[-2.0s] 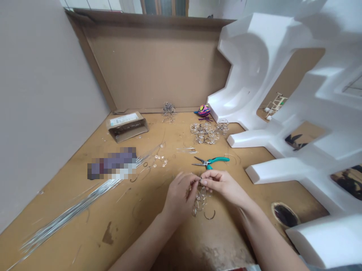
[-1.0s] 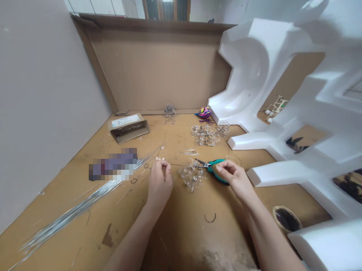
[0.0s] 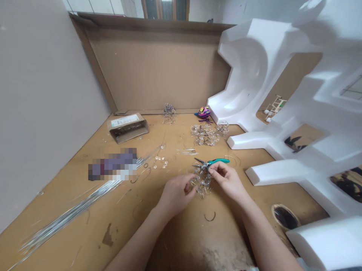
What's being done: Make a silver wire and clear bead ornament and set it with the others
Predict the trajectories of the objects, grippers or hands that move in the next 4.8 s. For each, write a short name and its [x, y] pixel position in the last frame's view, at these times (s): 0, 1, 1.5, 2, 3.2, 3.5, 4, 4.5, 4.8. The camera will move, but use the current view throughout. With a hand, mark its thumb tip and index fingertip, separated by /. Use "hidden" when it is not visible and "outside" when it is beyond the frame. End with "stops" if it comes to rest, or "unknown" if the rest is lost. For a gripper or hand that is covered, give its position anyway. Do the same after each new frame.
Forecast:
silver wire and clear bead ornament: [201, 181] [175, 160] [180, 167] [183, 169] [187, 169] [192, 169] [192, 170] [193, 176] [192, 176]
curved dark elastic strip: [210, 220] [210, 220] [200, 195] [190, 174] [193, 174] [195, 178] [195, 177] stops
left hand: [194, 187]/[197, 179] [174, 164]/[174, 166] [180, 167]/[181, 171] [188, 174]/[187, 177] [191, 179]/[192, 180] [194, 181]/[196, 184] [192, 180]/[192, 183] [188, 176]/[189, 178] [188, 179]/[191, 180]
right hand: [209, 169]/[211, 173] [208, 176]/[207, 179] [211, 215]/[207, 216] [195, 175]/[194, 177] [196, 173]/[193, 178] [203, 178]/[199, 176] [207, 181]/[198, 181] [209, 179]/[200, 178] [207, 176]/[201, 176]

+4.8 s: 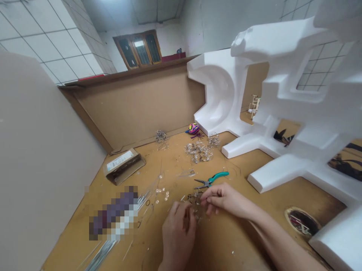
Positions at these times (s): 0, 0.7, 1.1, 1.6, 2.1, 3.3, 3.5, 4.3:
curved dark elastic strip: [195, 203] [213, 210] [209, 210] [205, 210] hidden hidden hidden hidden
left hand: [191, 210]/[194, 210] [202, 222]/[201, 242] [200, 220]/[205, 222] [200, 221]/[205, 213] [197, 219]/[201, 206] [199, 215]/[203, 218] [196, 212]/[200, 215] [197, 213]/[200, 205]
right hand: [207, 202]/[202, 203] [228, 208]/[221, 210] [223, 213]/[213, 216] [217, 213]/[208, 216] [215, 214]/[207, 218] [198, 223]/[200, 226] [199, 213]/[205, 217] [203, 215]/[204, 215]

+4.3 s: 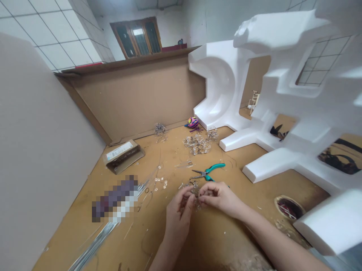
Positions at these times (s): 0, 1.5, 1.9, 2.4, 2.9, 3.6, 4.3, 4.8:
silver wire and clear bead ornament: [193, 195] [197, 199] [199, 203] [197, 195] [201, 204] [206, 209] [204, 210] [203, 202]
curved dark elastic strip: hidden [200, 196] [197, 197] [195, 189] hidden hidden hidden hidden
left hand: [193, 197]/[196, 190] [199, 204]/[198, 193] [195, 200]/[200, 195] [181, 192]/[184, 190] [195, 199]/[200, 201] [197, 204]/[201, 203] [201, 206]/[203, 208] [200, 208]/[203, 211]
right hand: [198, 199]/[199, 200] [204, 197]/[204, 201] [203, 199]/[200, 201] [209, 191]/[210, 194] [201, 203]/[203, 205] [202, 204]/[202, 206] [203, 205]/[205, 207] [203, 198]/[209, 196]

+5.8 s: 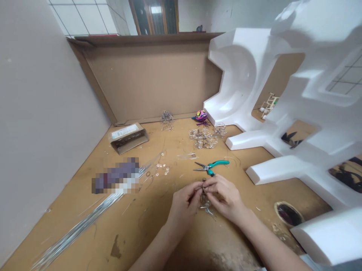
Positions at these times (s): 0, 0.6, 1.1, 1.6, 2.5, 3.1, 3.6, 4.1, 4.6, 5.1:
silver wire and clear bead ornament: [204, 199] [202, 190] [204, 184] [206, 181] [201, 179] [201, 179] [202, 184] [201, 182] [201, 180] [200, 178]
left hand: [200, 191]/[205, 186] [181, 178]/[184, 179] [192, 183]/[195, 178] [206, 198]/[208, 188] [204, 188]/[203, 190] [198, 184]/[203, 182] [198, 188]/[205, 180] [202, 193]/[205, 184] [207, 198]/[206, 181] [201, 188]/[196, 179]
right hand: [209, 192]/[205, 195] [212, 186]/[216, 189] [208, 178]/[213, 181] [213, 171]/[219, 173] [213, 183]/[208, 170] [213, 184]/[212, 177] [210, 181]/[211, 180] [211, 183]/[209, 181] [212, 185]/[205, 179] [206, 192]/[202, 183]

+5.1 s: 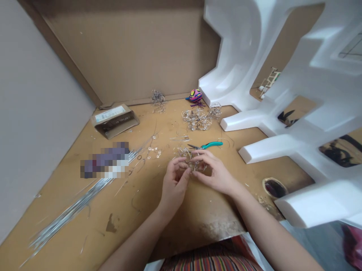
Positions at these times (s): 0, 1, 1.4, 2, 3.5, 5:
silver wire and clear bead ornament: [189, 160] [195, 168] [193, 166] [202, 177] [218, 197] hidden
left hand: [190, 169]/[186, 161] [191, 182]/[197, 169] [187, 172]/[188, 167] [196, 175]/[198, 180] [214, 207]/[212, 203] [215, 200]/[214, 199]
right hand: [195, 173]/[191, 164] [204, 178]/[198, 172] [198, 171]/[204, 174] [206, 176]/[213, 178] [177, 135]/[177, 131] [131, 168]/[131, 168]

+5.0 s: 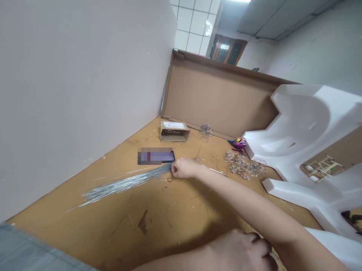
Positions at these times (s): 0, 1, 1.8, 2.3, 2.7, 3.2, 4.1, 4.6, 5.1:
teal-handled pliers: [241, 199] [241, 199] [241, 199] [241, 199] [241, 199] [240, 196] [255, 182] [255, 193] [247, 196]
dark rubber band loop: [170, 180] [195, 167] [218, 177] [214, 182] [232, 190] [231, 185] [228, 186] [229, 185] [234, 191]
left hand: [266, 270]/[264, 267] [229, 210]/[228, 212] [224, 181]/[221, 180] [212, 175]/[210, 175] [231, 191]/[240, 191] [218, 173]/[230, 173] [218, 174]/[227, 175] [212, 168]/[234, 175] [214, 170]/[240, 180]
right hand: [177, 175]/[175, 175] [201, 169]/[198, 170] [226, 183]/[222, 183] [230, 194]/[226, 190] [241, 195]/[239, 193] [254, 204]/[247, 191] [273, 197]/[255, 190] [282, 213]/[260, 204] [274, 213]/[254, 208]

